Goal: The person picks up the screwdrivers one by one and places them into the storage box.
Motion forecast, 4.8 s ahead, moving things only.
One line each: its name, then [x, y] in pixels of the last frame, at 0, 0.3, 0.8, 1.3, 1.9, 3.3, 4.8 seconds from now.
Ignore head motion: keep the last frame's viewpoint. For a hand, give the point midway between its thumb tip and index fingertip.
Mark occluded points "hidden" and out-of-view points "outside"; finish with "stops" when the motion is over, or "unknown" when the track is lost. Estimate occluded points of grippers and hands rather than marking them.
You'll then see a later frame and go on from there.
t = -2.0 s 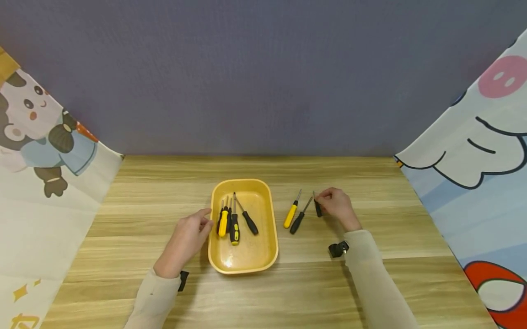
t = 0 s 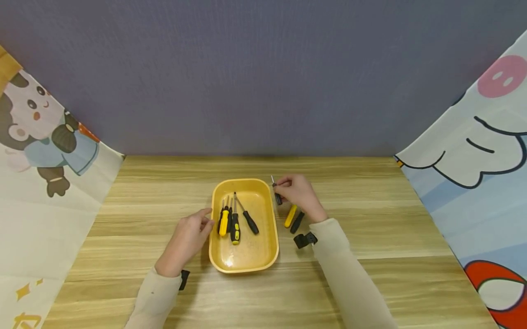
small black screwdriver: [277, 194] [252, 194] [232, 214] [230, 219] stops
right hand: [276, 188] [252, 189] [230, 206] [228, 210] [234, 200] [300, 211] [305, 213]

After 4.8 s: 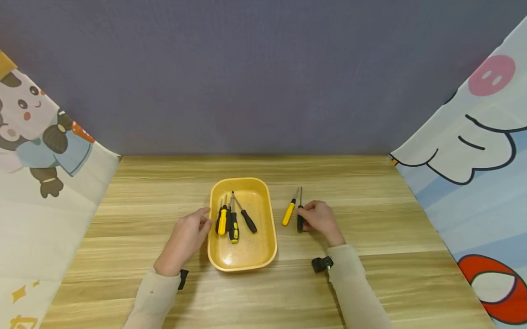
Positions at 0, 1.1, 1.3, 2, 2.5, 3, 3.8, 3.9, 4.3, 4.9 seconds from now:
long black screwdriver: [301, 213] [244, 196] [232, 202] [219, 219] stops
right hand: [302, 212] [245, 197] [232, 205] [224, 214] [230, 205] [256, 195] [289, 203] [291, 204] [294, 208] [292, 211]

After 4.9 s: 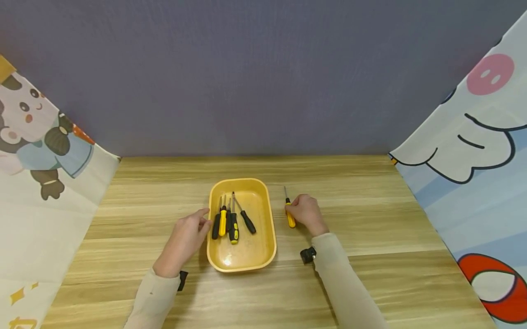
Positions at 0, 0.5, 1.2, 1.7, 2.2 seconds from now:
yellow screwdriver with black collar: [289, 210] [289, 207] [264, 195] [236, 205] hidden
right hand: [291, 211] [291, 206] [263, 195] [235, 205] unknown

